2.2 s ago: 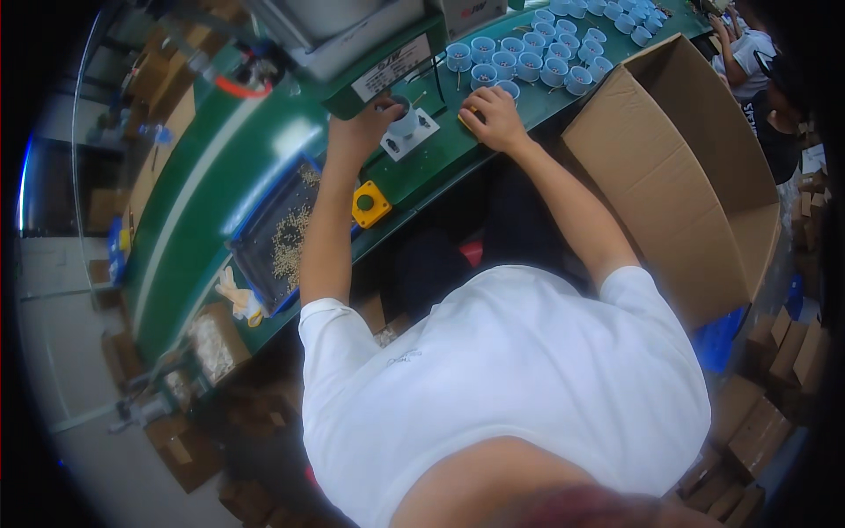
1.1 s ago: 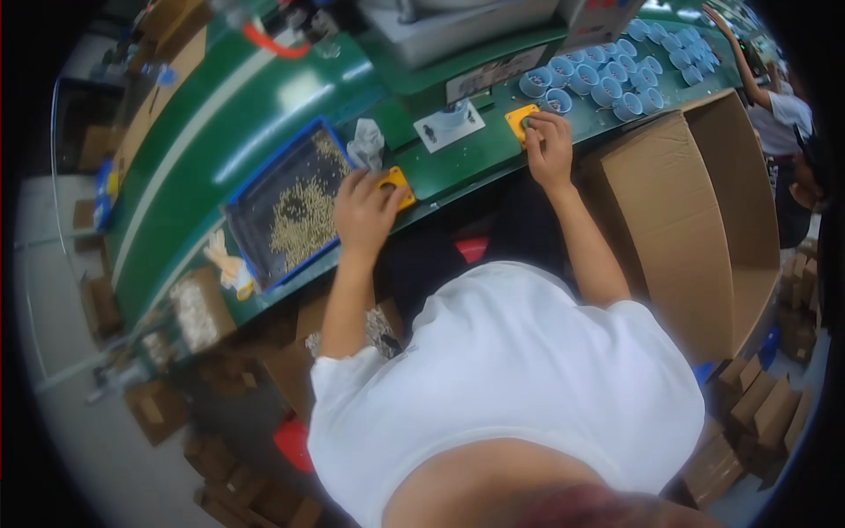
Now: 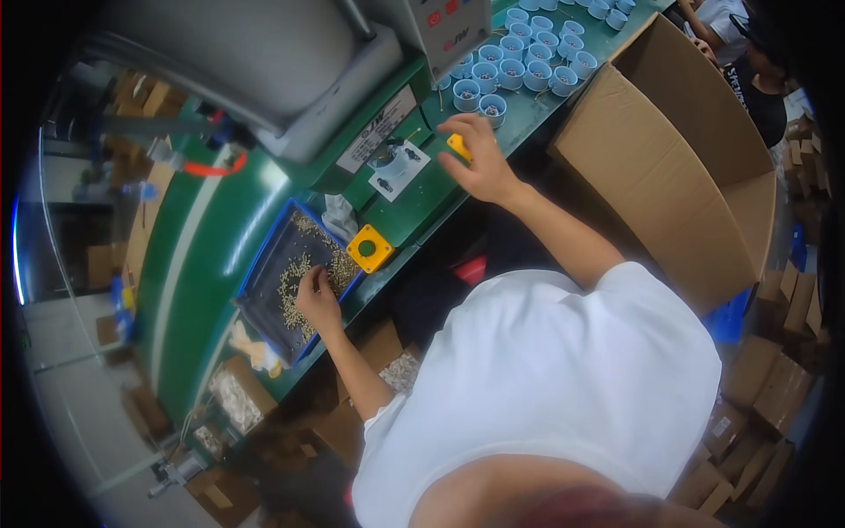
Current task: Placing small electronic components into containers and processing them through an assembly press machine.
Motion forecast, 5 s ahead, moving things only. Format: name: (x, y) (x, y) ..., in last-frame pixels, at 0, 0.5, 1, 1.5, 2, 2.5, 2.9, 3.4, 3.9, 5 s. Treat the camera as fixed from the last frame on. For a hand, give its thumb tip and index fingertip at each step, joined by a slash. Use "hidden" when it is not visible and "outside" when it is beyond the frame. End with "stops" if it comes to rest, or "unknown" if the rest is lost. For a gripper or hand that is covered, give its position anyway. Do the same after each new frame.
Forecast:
translucent blue plastic cup: (389, 160) (407, 136) hidden hidden hidden hidden hidden hidden hidden hidden
translucent blue plastic cup: (492, 110) (492, 110) (492, 110) (510, 104) (388, 155) stops
left hand: (322, 273)/(318, 267) (322, 276)/(317, 269) (325, 276)/(320, 268) (319, 271)/(314, 265) (325, 271)/(321, 269) (325, 270)/(321, 269) (328, 269)/(323, 270) (374, 255)/(371, 253) (368, 240)/(362, 240) (380, 207)/(376, 200)
right hand: (443, 154)/(445, 126) (398, 155)/(396, 112) (419, 48)/(426, 33) (499, 124)/(506, 113) (381, 172)/(389, 131) (377, 172)/(385, 136) (380, 175)/(388, 138) (473, 146)/(476, 135) (470, 139)/(474, 137) (471, 152)/(470, 128)

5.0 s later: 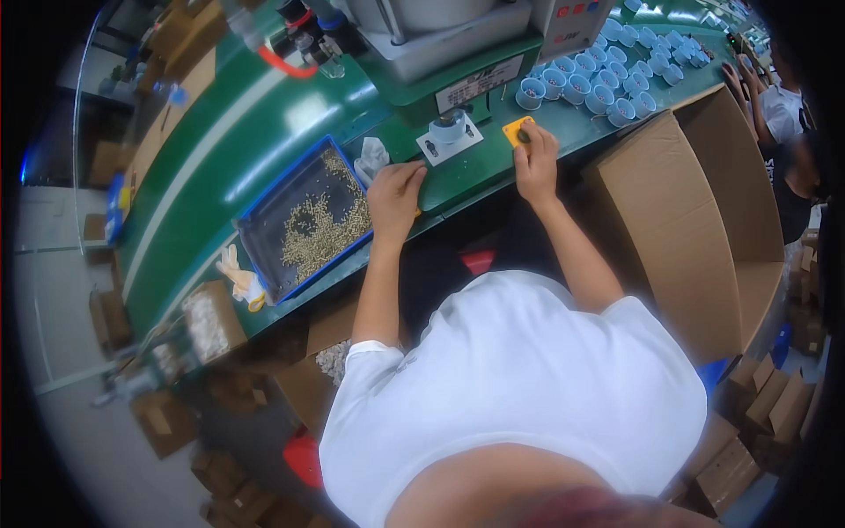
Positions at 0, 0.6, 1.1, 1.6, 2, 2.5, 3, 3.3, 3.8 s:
translucent blue plastic cup: (449, 128) (449, 128) (449, 128) (449, 128) (449, 128) (449, 128) (443, 109) (557, 65) hidden
left hand: (419, 169)/(417, 161) (439, 109)/(434, 99) (405, 195)/(399, 185) (341, 218)/(331, 218) (354, 211)/(348, 208) (344, 206)/(339, 201) (349, 205)/(345, 199) (343, 208)/(337, 201) (340, 215)/(335, 210)
right hand: (520, 147)/(526, 124) (517, 148)/(524, 125) (516, 142)/(523, 122) (527, 146)/(526, 132) (528, 144)/(531, 126) (525, 143)/(530, 126) (428, 126)/(452, 87) (523, 57)/(545, 39) (540, 86)/(549, 69)

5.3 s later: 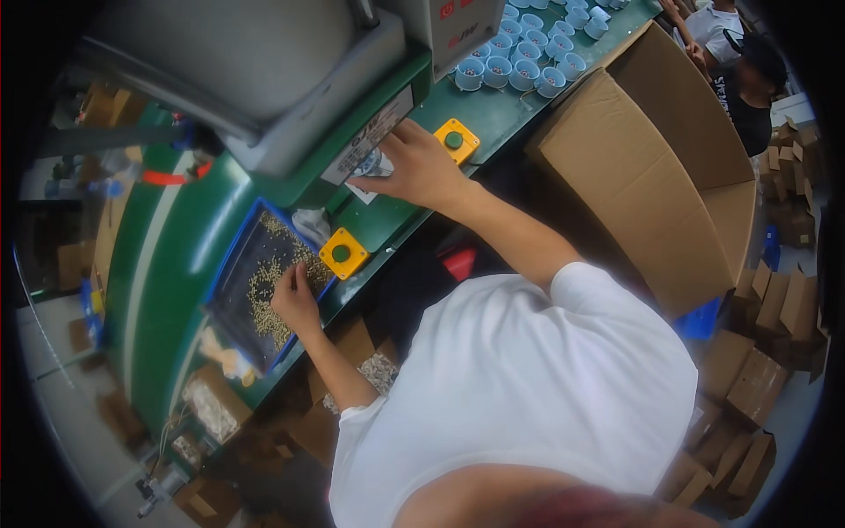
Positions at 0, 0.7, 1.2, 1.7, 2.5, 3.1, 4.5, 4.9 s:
translucent blue plastic cup: (374, 162) (387, 161) (390, 157) (384, 165) (369, 165) stops
left hand: (300, 265)/(295, 267) (304, 264)/(297, 264) (350, 246)/(346, 244) (350, 251)/(345, 250) (351, 223)/(346, 219) (370, 227)/(363, 224) (346, 249)/(337, 245) (313, 249)/(306, 247)
right hand: (357, 180)/(362, 133) (367, 176)/(371, 127) (376, 175)/(380, 128) (376, 176)/(376, 130) (448, 146)/(444, 132) (454, 147)/(446, 135) stops

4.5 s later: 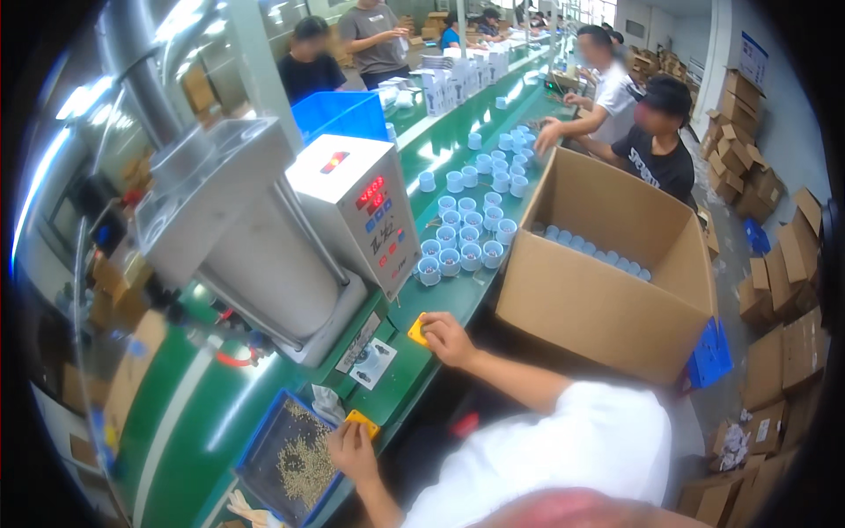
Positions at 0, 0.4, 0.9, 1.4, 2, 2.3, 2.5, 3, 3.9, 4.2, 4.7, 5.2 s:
translucent blue plastic cup: (366, 358) (366, 358) (366, 358) (366, 358) (413, 289) hidden hidden hidden hidden hidden hidden hidden
translucent blue plastic cup: hidden hidden hidden hidden hidden hidden hidden (388, 338) (369, 361) stops
left hand: (362, 425)/(354, 421) (334, 426)/(328, 425) (327, 446)/(323, 444) (327, 447)/(323, 445) (326, 450)/(323, 450) (325, 450)/(322, 452) (325, 452)/(323, 454) (325, 445)/(322, 446) (329, 445)/(325, 447) (328, 445)/(325, 447) (359, 432)/(355, 431) (360, 403)/(356, 402)
right hand: (430, 337)/(427, 329) (430, 336)/(427, 326) (429, 333)/(427, 322) (389, 358)/(384, 323) (393, 302)/(399, 270) (363, 246)/(363, 235) (381, 271)/(371, 256) (389, 344)/(387, 313) (363, 370)/(359, 339) (361, 366)/(360, 336) (425, 334)/(425, 322) (429, 323)/(426, 317)

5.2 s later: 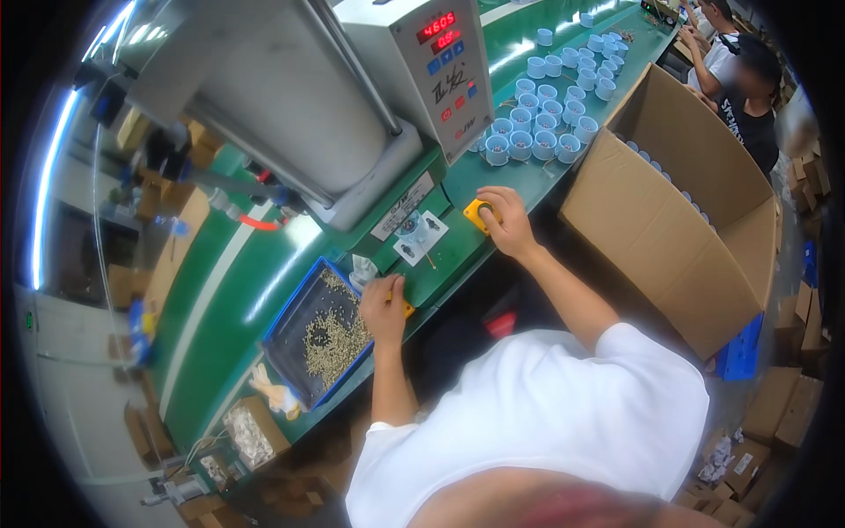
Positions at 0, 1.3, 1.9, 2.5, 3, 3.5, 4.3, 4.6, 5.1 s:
left hand: (398, 280)/(395, 279) (397, 272)/(391, 266) (403, 212)/(397, 207) (410, 215)/(404, 210) (407, 222)/(404, 214) (395, 300)/(387, 299) (360, 325)/(355, 322) stops
right hand: (489, 206)/(488, 198) (539, 346)/(535, 361) (483, 224)/(479, 205) (483, 226)/(480, 205) (483, 226)/(481, 206) (490, 208)/(485, 198) (493, 215)/(486, 199) (490, 217)/(485, 200) (416, 234)/(422, 195)

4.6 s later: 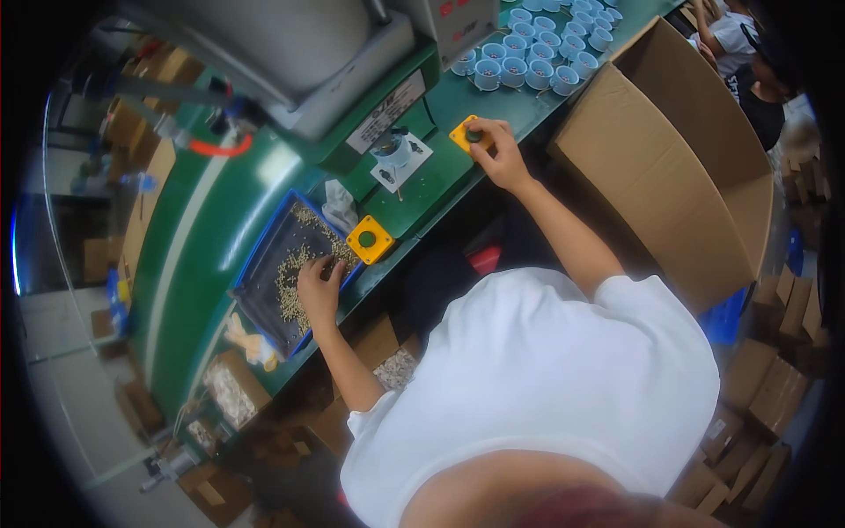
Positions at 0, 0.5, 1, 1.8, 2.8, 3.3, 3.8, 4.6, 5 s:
translucent blue plastic cup: (462, 62) (462, 62) (441, 90) (399, 150) (391, 150) stops
thin metal pin: (400, 194) (400, 194) (400, 194) (400, 194) (400, 194) (400, 194) (373, 194) (344, 198) hidden
left hand: (334, 261)/(328, 258) (336, 260)/(332, 260) (333, 260)/(329, 258) (323, 259)/(318, 254) (368, 246)/(365, 244) (370, 232)/(368, 230) (369, 214)/(365, 209) (363, 183)/(356, 177) (376, 140)/(368, 127)
right hand: (476, 144)/(471, 126) (395, 159)/(402, 117) (429, 45)/(434, 25) (392, 167)/(399, 122) (472, 139)/(473, 124) (472, 140)/(471, 133) (469, 139)/(463, 132) stops

